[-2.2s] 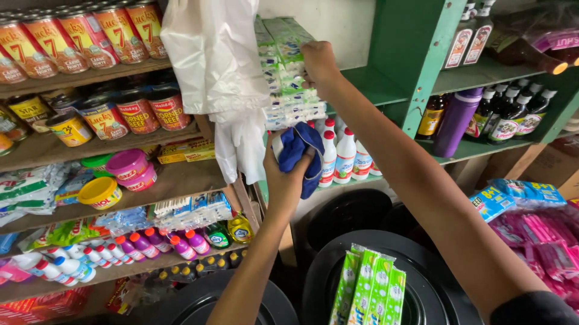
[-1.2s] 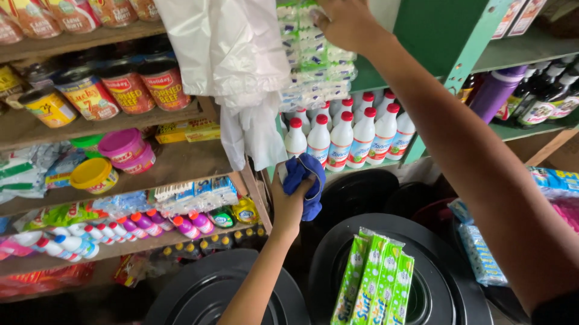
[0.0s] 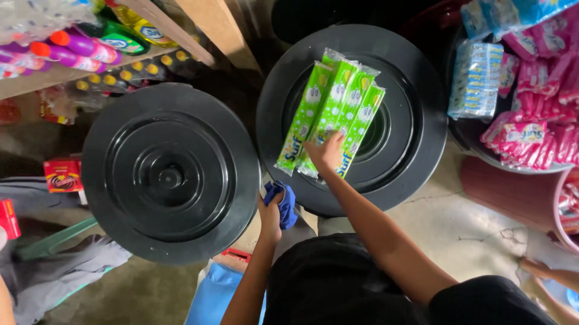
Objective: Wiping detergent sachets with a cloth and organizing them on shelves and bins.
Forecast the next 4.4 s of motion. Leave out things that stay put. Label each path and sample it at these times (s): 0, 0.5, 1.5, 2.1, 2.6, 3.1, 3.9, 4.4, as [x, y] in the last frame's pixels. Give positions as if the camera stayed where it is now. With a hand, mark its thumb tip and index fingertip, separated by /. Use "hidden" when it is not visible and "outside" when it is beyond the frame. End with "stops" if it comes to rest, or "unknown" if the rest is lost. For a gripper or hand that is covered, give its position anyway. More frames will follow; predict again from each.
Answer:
blue cloth: [282, 202] [321, 180] [262, 92] [295, 74] [303, 101] [367, 158] [203, 178] [192, 51]
green Surf detergent pack: [331, 113] [341, 141] [335, 180] [362, 181] [356, 156] [400, 154] outside hidden
left hand: [284, 193]/[272, 186] [336, 183]/[323, 167] [296, 95]/[279, 87] [336, 78]/[292, 67] [294, 73]/[320, 62] [406, 157]/[335, 123] [231, 165]/[200, 137] outside
right hand: [305, 144]/[332, 135] [333, 167]/[330, 162] [364, 254]/[343, 210] [373, 242]/[360, 203] [385, 204]/[364, 176] [407, 183]/[408, 137] outside unknown

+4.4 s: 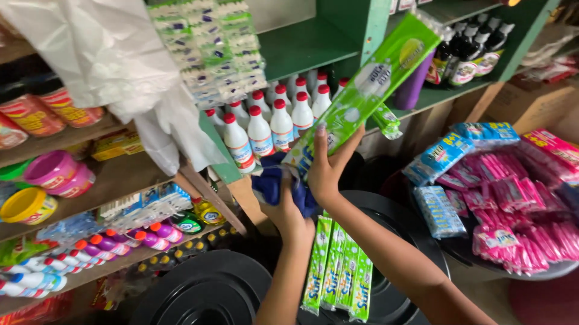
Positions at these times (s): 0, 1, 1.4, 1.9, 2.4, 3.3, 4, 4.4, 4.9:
blue cloth: [280, 183] [303, 104] [307, 114] [253, 71] [214, 60] [253, 113] [295, 246] [317, 282] [321, 295]
green Surf detergent pack: [362, 99] [308, 100] [294, 32] [234, 23] [211, 24] [228, 4] hidden hidden hidden
green Surf detergent pack: [362, 282] [362, 282] [362, 282] [362, 282] [362, 282] [362, 282] [362, 282] [371, 256] [379, 250]
left hand: [282, 169]/[271, 173] [330, 129]/[322, 104] [335, 136]/[315, 106] [271, 75]/[264, 63] [235, 63]/[220, 54] [270, 126]/[254, 107] [306, 244]/[294, 236] [326, 279]/[314, 271] [329, 290]/[320, 284]
right hand: [319, 129]/[364, 116] [343, 102]/[303, 103] [294, 40]/[298, 14] [248, 26]/[251, 34] [211, 26]/[220, 27] outside [380, 202]/[375, 196] [372, 296]/[377, 294] [370, 281]/[376, 285]

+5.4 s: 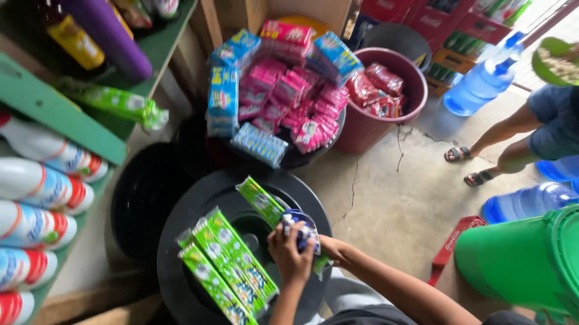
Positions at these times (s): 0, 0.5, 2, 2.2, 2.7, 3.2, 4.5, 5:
blue cloth: [300, 230] [300, 188] [57, 174] [159, 199] [154, 202] [249, 247] [390, 198] [384, 178]
green Surf detergent pack: [276, 217] [272, 178] [202, 235] [187, 210] [165, 203] [208, 176] [373, 191] [379, 187]
left hand: [308, 242]/[298, 225] [320, 201]/[307, 182] [77, 158]/[35, 170] [172, 185]/[142, 194] [176, 187]/[134, 190] [280, 242]/[237, 229] [392, 215]/[389, 193] [391, 200]/[389, 179]
right hand: [307, 248]/[299, 250] [327, 234]/[312, 214] [277, 253]/[212, 208] [255, 232]/[211, 195] [237, 192]/[204, 204] [241, 168]/[208, 179] [396, 176]/[355, 179] [400, 168]/[356, 168]

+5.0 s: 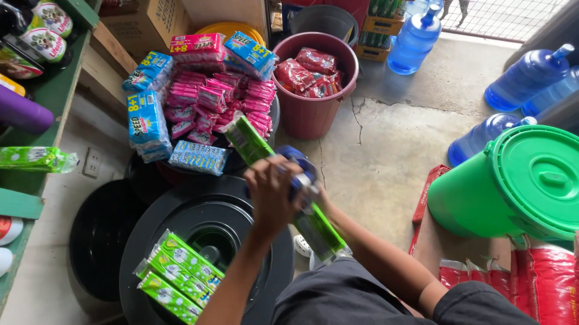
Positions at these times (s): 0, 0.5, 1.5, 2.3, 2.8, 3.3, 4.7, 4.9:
blue cloth: [299, 173] [286, 171] [188, 192] [228, 197] [152, 227] [66, 313] hidden hidden
green Surf detergent pack: [285, 185] [273, 186] [218, 200] [222, 125] [166, 147] [64, 199] hidden hidden
left hand: [311, 193]/[302, 174] [294, 188]/[283, 180] [179, 183]/[188, 184] [250, 200]/[219, 189] [168, 230]/[148, 220] [86, 287]/[47, 316] unknown
right hand: [312, 160]/[273, 169] [300, 162]/[273, 180] [202, 206]/[208, 174] [214, 146]/[231, 113] [168, 184]/[163, 148] [65, 234]/[55, 191] unknown

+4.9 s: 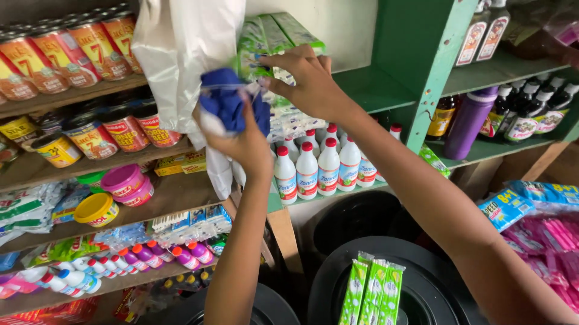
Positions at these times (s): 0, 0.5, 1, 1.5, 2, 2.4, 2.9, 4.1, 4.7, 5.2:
blue cloth: [232, 102] [228, 147] [265, 184] [324, 263] outside outside outside [402, 317] [456, 289] [388, 222]
green Surf detergent pack: [271, 41] [267, 32] [268, 24] [289, 43] hidden hidden hidden hidden hidden hidden
green Surf detergent pack: [392, 295] [392, 295] [392, 295] [392, 295] [392, 295] [420, 278] [393, 288] [405, 307] outside outside
left hand: [244, 99]/[207, 94] [240, 145]/[212, 137] [275, 181]/[251, 169] [332, 253]/[315, 247] outside outside outside [400, 318]/[397, 300] [469, 309]/[468, 285] [407, 242]/[382, 210]
right hand: [262, 85]/[261, 62] [263, 56]/[254, 44] [262, 45]/[260, 29] [341, 211]/[338, 201] outside/[419, 317] [374, 319]/outside [365, 318]/[379, 324] outside outside outside/[420, 306]

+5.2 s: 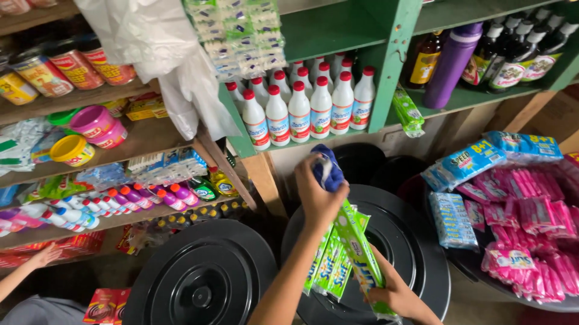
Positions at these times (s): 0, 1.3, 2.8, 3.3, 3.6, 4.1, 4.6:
blue cloth: [327, 168] [313, 202] [368, 240] [373, 246] [391, 269] [329, 256] [337, 266]
green Surf detergent pack: [357, 244] [343, 225] [362, 229] [348, 221] [367, 211] [393, 196] [375, 214]
left hand: [343, 186]/[321, 157] [331, 200]/[323, 195] [378, 256]/[368, 240] [387, 268]/[381, 247] [395, 291]/[406, 273] [340, 254]/[330, 240] [342, 256]/[339, 248]
right hand: [371, 297]/[363, 244] [348, 244]/[353, 228] [372, 236]/[340, 252] [371, 217]/[340, 221] [383, 207]/[356, 202] [379, 209]/[400, 180] [366, 215]/[375, 184]

